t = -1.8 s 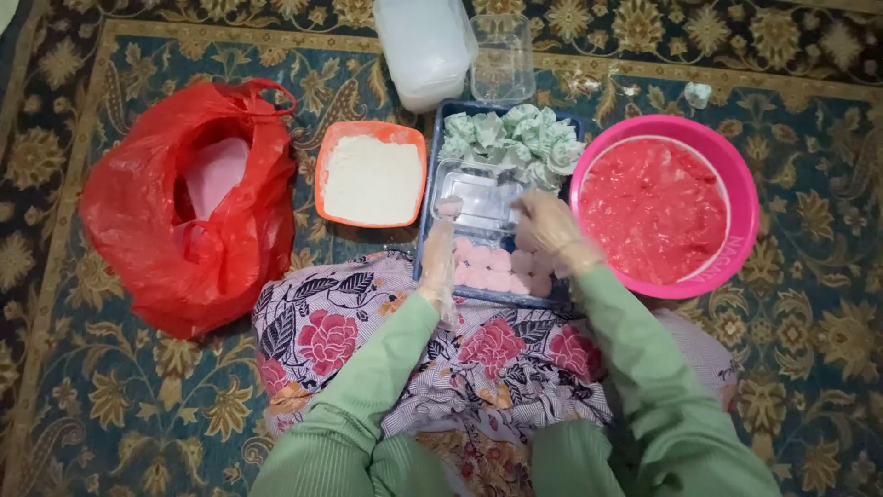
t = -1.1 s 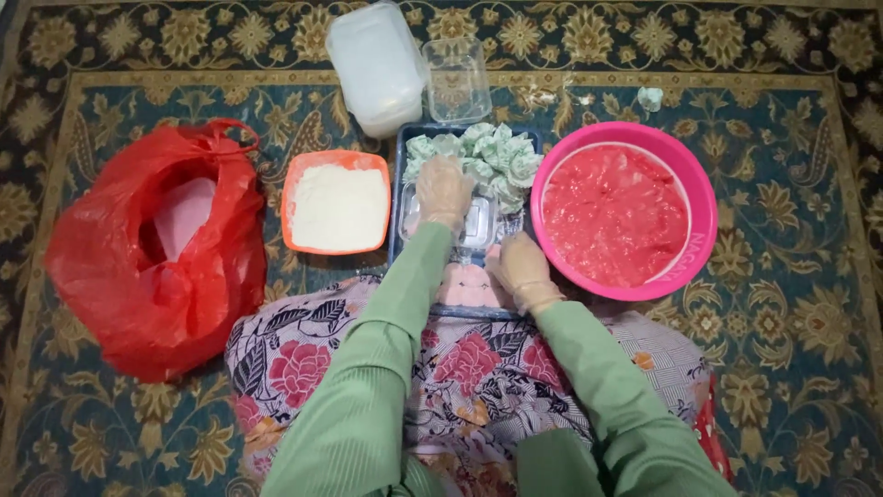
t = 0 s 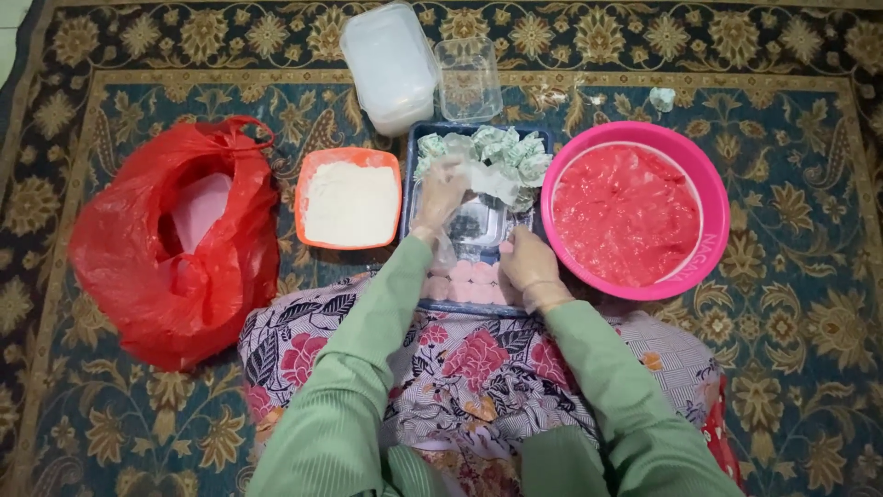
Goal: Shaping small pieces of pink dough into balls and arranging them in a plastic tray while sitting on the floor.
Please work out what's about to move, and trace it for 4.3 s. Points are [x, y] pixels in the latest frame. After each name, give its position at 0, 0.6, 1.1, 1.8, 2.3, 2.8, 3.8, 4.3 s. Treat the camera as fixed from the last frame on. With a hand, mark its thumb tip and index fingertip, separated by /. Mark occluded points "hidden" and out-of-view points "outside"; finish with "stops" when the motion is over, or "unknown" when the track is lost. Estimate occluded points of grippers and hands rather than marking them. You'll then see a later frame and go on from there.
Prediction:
pink dough ball: [506, 248] [505, 220] [494, 229] [503, 225] [490, 235] [489, 241] hidden hidden
green patterned paper cup: [459, 171] [489, 226] [484, 231] [490, 231] [485, 241] [488, 246] hidden hidden
left hand: [470, 174]/[461, 156] [494, 241]/[492, 223] [494, 211]/[505, 218] [512, 242]/[504, 219] [498, 223]/[512, 209] [453, 258]/[477, 226] [440, 227]/[438, 217] [422, 240]/[422, 226]
right hand: [505, 251]/[511, 244] [509, 224]/[510, 211] [500, 233]/[498, 225] [505, 230]/[508, 211] [493, 241]/[489, 230] [480, 263]/[488, 220] [463, 225]/[460, 218] [445, 226]/[441, 223]

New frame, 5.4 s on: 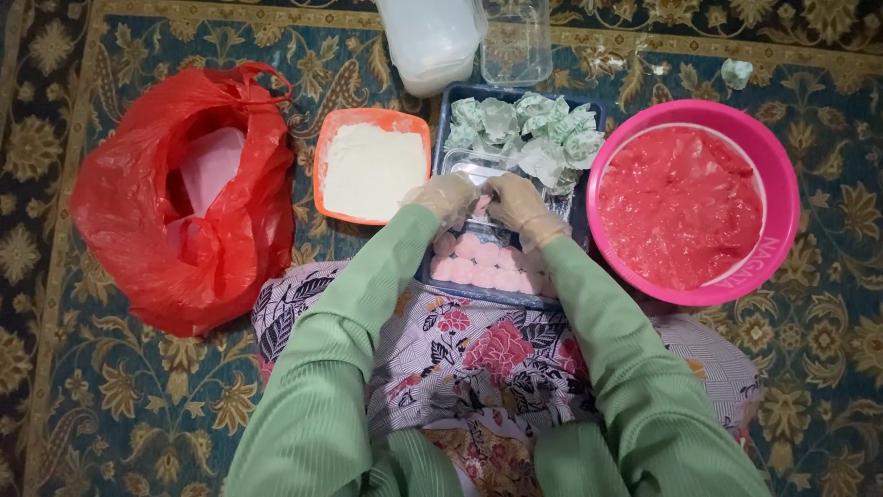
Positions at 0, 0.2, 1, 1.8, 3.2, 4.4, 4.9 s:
green patterned paper cup: hidden hidden hidden [521, 134] [512, 222] [506, 254] [484, 245]
left hand: [471, 197]/[464, 202] [468, 211]/[463, 205] [474, 213]/[475, 193] [528, 143]/[520, 149] [484, 224]/[475, 224] [529, 272]/[518, 243] [485, 244]/[479, 231]
right hand: [488, 201]/[482, 193] [477, 208]/[473, 191] [521, 239]/[516, 212] [562, 260]/[558, 241] [541, 217]/[546, 220] [519, 252]/[518, 239] [550, 235]/[554, 237]

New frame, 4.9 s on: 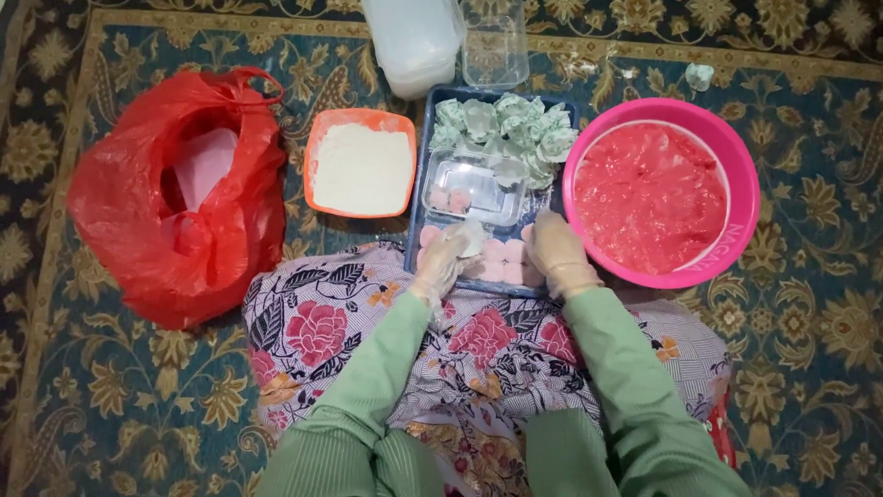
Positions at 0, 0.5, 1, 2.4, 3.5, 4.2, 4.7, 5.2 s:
pink dough ball: [528, 233] [516, 232] [518, 225] [489, 223] hidden hidden hidden hidden
green patterned paper cup: [469, 237] [458, 231] [462, 228] [482, 227] [472, 209] hidden hidden hidden
green patterned paper cup: hidden hidden hidden hidden hidden [505, 153] [506, 152] [489, 191]
left hand: [469, 236]/[464, 224] [447, 221]/[453, 211] [449, 217]/[455, 210] [479, 173]/[501, 195] [466, 230]/[461, 198] [508, 173]/[507, 151] [512, 155]/[502, 154] [492, 185]/[489, 182]
right hand: [531, 228]/[536, 231] [518, 231]/[531, 227] [512, 230]/[519, 220] [488, 238]/[484, 211] [481, 211]/[471, 197] [550, 245]/[545, 225] [517, 252]/[521, 248] [519, 244]/[526, 235]

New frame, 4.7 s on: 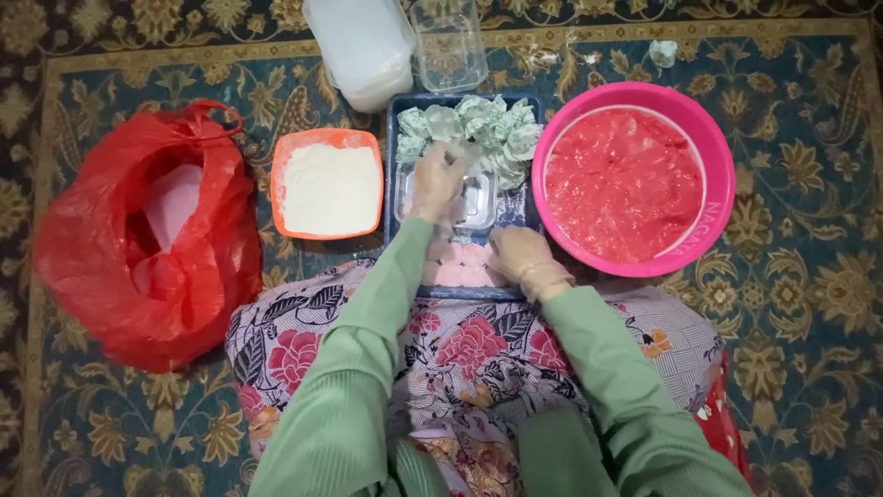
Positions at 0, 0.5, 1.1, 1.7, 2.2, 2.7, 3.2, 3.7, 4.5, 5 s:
pink dough ball: hidden [490, 237] [492, 241] [493, 242] [488, 235] [485, 241] [486, 224] [474, 223] [476, 182] [455, 209]
green patterned paper cup: [465, 155] [452, 196] [469, 208] [477, 226] [466, 225] [462, 225] [467, 226] [470, 232] [467, 186] [453, 214]
left hand: [471, 158]/[463, 157] [454, 190]/[452, 186] [468, 206]/[458, 202] [476, 217]/[477, 204] [471, 220]/[469, 202] [446, 221]/[455, 199] [446, 202]/[470, 197] [448, 200]/[480, 200] [465, 205]/[455, 180] [450, 235]/[451, 195]
right hand: [490, 253]/[495, 248] [491, 245]/[499, 234] [491, 227]/[490, 206] [502, 228]/[501, 223] [485, 247]/[498, 238] [485, 247]/[486, 234] [478, 237]/[483, 213] [471, 247]/[481, 208] [466, 194]/[475, 177] [463, 211]/[474, 213]

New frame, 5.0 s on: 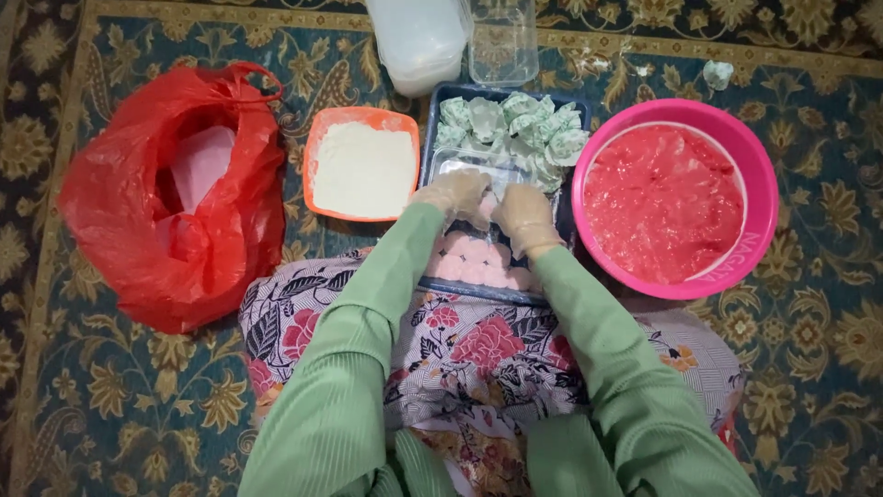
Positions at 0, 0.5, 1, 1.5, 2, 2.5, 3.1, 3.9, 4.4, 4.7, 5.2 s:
pink dough ball: hidden hidden hidden hidden hidden hidden hidden hidden [509, 242] [525, 230] [505, 246]
green patterned paper cup: hidden hidden [480, 123] [488, 110] [493, 142] [530, 233] [519, 246] [479, 239] [480, 236] [486, 230] [490, 243]
left hand: [483, 231]/[487, 190] [489, 228]/[487, 197] [489, 132]/[481, 118] [486, 110]/[482, 120] [514, 141]/[503, 149] [531, 237]/[513, 239] [527, 244]/[523, 235] [487, 239]/[484, 224] [484, 234]/[485, 212] [483, 236]/[480, 212] [489, 224]/[488, 223]
right hand: [497, 208]/[508, 211] [488, 216]/[495, 211] [543, 254]/[542, 232] [535, 257]/[541, 253] [532, 227]/[535, 215] [551, 225]/[551, 225] [527, 241]/[526, 234] [496, 254]/[498, 242] [503, 252]/[506, 241] [513, 236]/[519, 220] [499, 240]/[499, 237]

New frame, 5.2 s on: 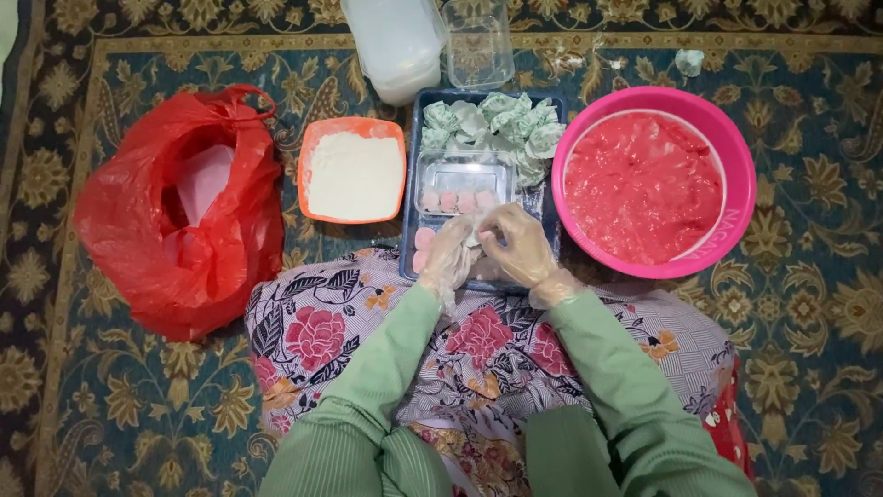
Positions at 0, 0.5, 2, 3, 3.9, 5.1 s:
pink dough ball: [486, 236] [479, 229] [481, 234] [515, 219] hidden [499, 207]
green patterned paper cup: [473, 236] [473, 239] [477, 241] [519, 224] hidden hidden
left hand: [473, 219]/[473, 218] [473, 222]/[480, 218] [477, 196]/[490, 218] [482, 182]/[485, 171] [502, 226]/[488, 202] [508, 217]/[497, 192]
right hand: [479, 230]/[480, 229] [482, 236]/[484, 211] [477, 256]/[479, 215] [507, 229]/[506, 209] [495, 195]/[502, 193] [523, 246]/[526, 239]

